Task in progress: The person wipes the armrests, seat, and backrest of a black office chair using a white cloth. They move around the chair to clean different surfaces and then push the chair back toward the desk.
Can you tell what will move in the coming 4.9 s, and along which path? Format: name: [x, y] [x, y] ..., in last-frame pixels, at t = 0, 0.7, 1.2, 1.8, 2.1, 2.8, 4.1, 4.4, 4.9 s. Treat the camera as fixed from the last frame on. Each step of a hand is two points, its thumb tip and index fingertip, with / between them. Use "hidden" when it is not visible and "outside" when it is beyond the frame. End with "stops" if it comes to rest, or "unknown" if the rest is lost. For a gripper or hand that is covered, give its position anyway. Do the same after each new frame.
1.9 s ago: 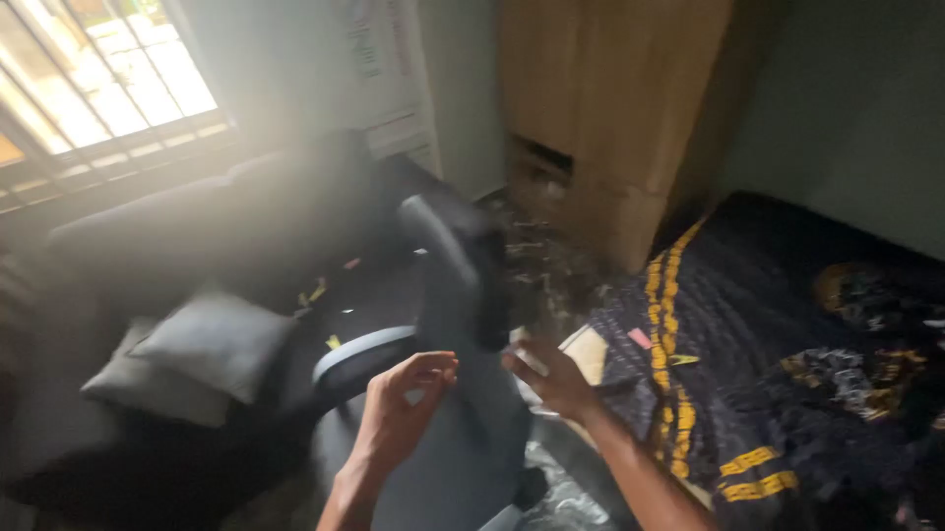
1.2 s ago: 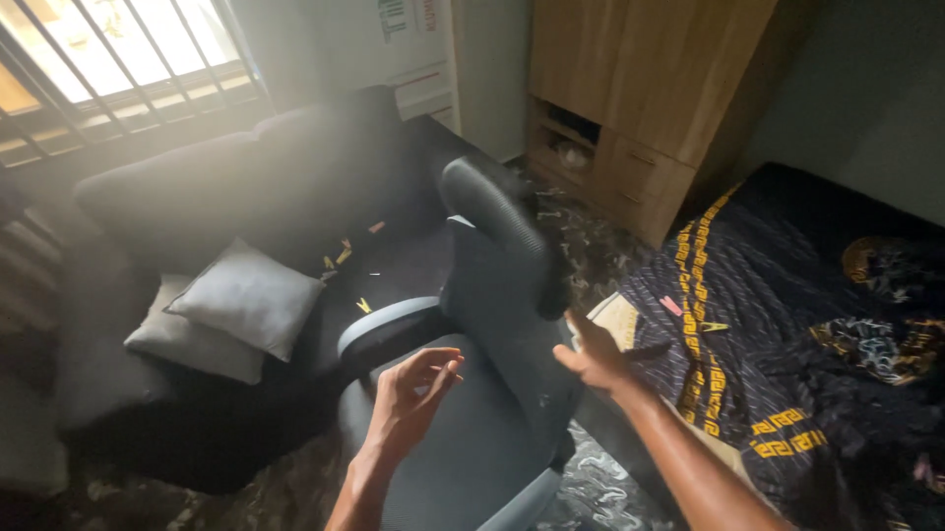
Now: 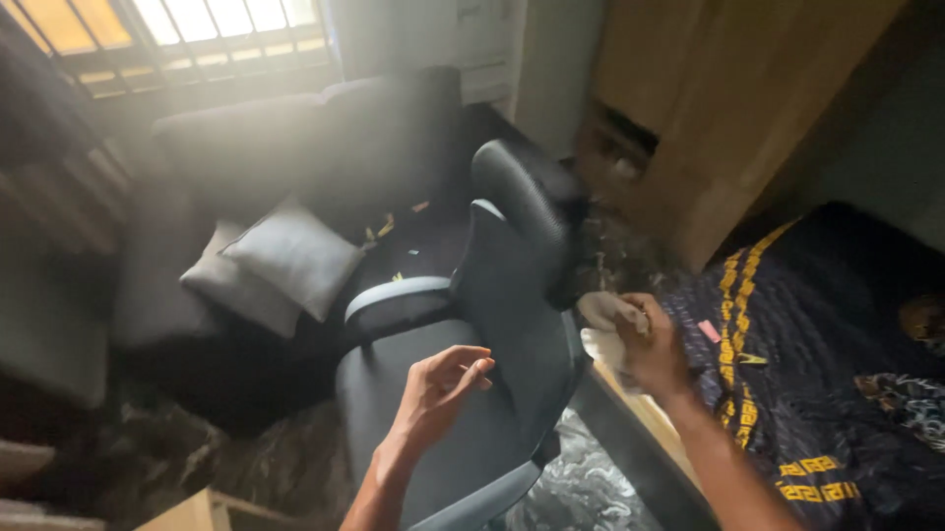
white cloth: [608, 324] [532, 184] [525, 173] hidden hidden hidden hidden hidden hidden
left hand: [483, 361]/[486, 350] [480, 317]/[478, 301] [477, 294]/[482, 281] [882, 466]/[865, 451] outside outside outside outside outside
right hand: [618, 318]/[619, 302] [523, 221]/[507, 201] [703, 210]/[676, 205] outside outside outside outside outside outside

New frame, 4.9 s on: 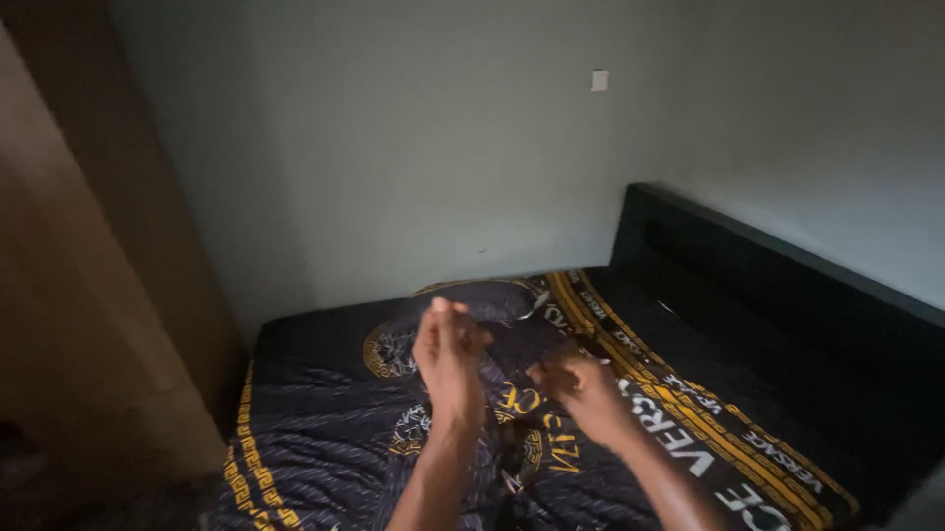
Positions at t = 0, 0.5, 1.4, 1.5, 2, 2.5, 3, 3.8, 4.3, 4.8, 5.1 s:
black cable: [495, 354] [431, 366] [492, 378] [492, 379] [461, 363] [428, 380] [416, 384] [359, 375] [395, 397] [419, 392] [452, 398]
left hand: [449, 304]/[476, 316] [392, 369]/[420, 373] [471, 381]/[489, 338] [467, 379]/[486, 340] [448, 364]/[464, 360] [384, 364]/[414, 364] [393, 378]/[399, 394] [333, 373]/[351, 377] [422, 407]/[420, 394] [430, 419]/[426, 412] [410, 361]/[408, 400]
right hand: [537, 380]/[534, 378] [472, 370]/[460, 384] [511, 383]/[514, 379] [506, 380]/[511, 379] [475, 357]/[472, 343] [456, 375]/[456, 372] [450, 384]/[437, 369] [507, 410]/[496, 403] [453, 438]/[452, 425] [516, 342]/[503, 333] [476, 432]/[470, 427]

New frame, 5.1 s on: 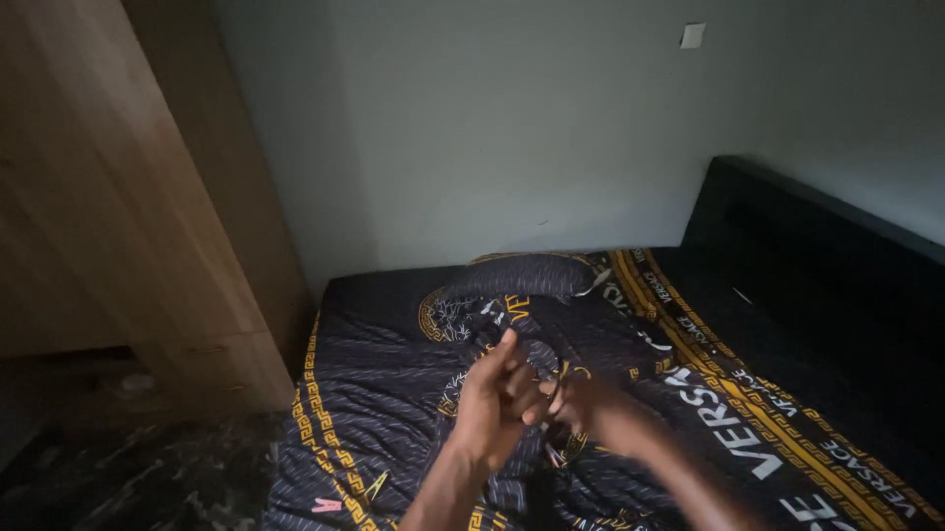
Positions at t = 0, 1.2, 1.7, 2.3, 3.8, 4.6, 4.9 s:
black cable: [540, 376] [668, 385] [908, 425] outside hidden hidden hidden
left hand: [506, 334]/[503, 374] [697, 346]/[697, 360] [917, 410]/outside outside unknown
right hand: [560, 412]/[551, 407] [713, 412]/[698, 394] [924, 459]/[936, 430] outside unknown

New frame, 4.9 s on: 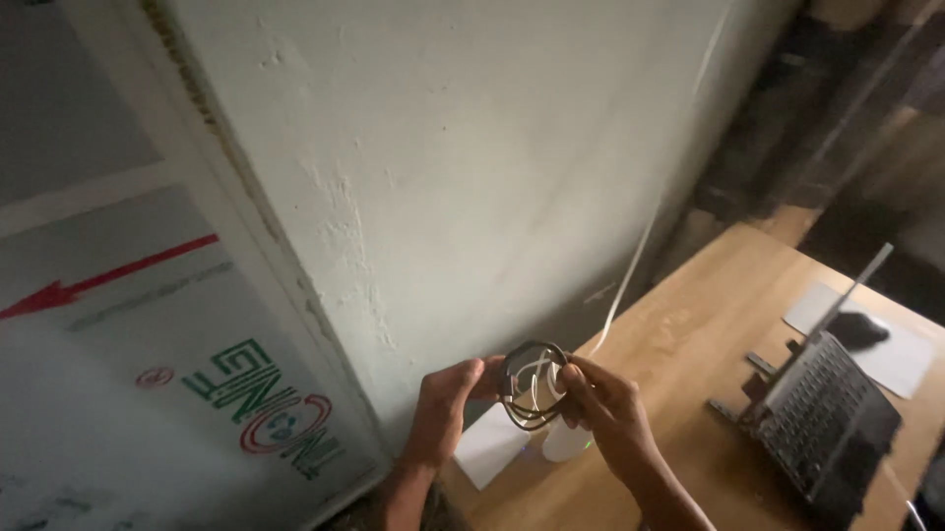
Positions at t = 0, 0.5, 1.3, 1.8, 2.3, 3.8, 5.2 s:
black cable: [533, 385] [528, 372] outside outside outside hidden hidden
left hand: [473, 359]/[503, 363] [492, 351]/[504, 356] outside outside outside [554, 484]/[556, 457] [473, 508]/[480, 493]
right hand: [569, 370]/[551, 378] [564, 367]/[548, 372] outside outside outside outside outside

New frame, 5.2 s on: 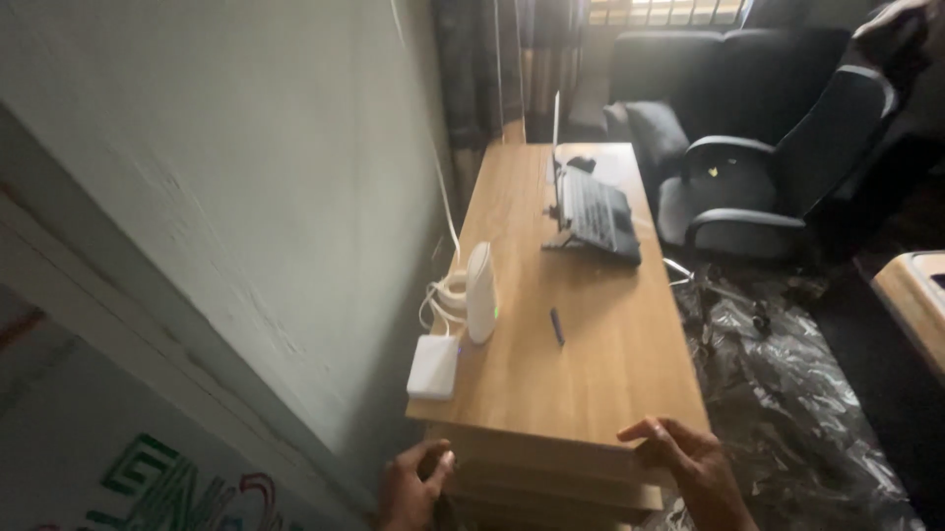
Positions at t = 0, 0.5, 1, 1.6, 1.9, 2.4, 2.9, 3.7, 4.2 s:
left hand: [450, 459]/[446, 449] [469, 361]/[467, 343] [596, 198]/[595, 184] [708, 131]/[703, 81] [729, 80]/[724, 26] [824, 50]/[810, 5] [944, 36]/outside outside outside
right hand: [652, 424]/[631, 436] [794, 389]/[748, 397] outside/[940, 292] outside outside outside outside outside outside

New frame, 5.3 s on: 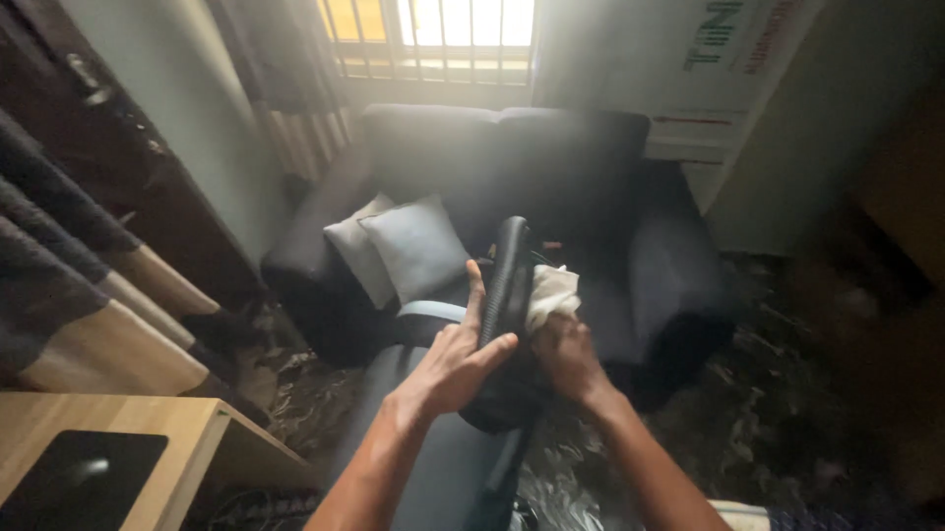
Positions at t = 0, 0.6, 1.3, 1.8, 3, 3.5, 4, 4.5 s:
white cloth: [552, 295] [549, 298] [535, 325] [541, 286] [552, 331] [568, 269] [553, 264] [550, 329]
left hand: [507, 346]/[454, 268] [511, 327]/[487, 252] [504, 322]/[482, 253] [515, 307]/[494, 243] [530, 273]/[498, 283] [524, 276]/[495, 284] stops
right hand: [544, 330]/[540, 330] [544, 321]/[556, 293] [541, 352]/[547, 354] [548, 290]/[549, 257] [564, 351]/[558, 339] [568, 291]/[552, 264] [557, 275]/[541, 262] [556, 348]/[547, 340]

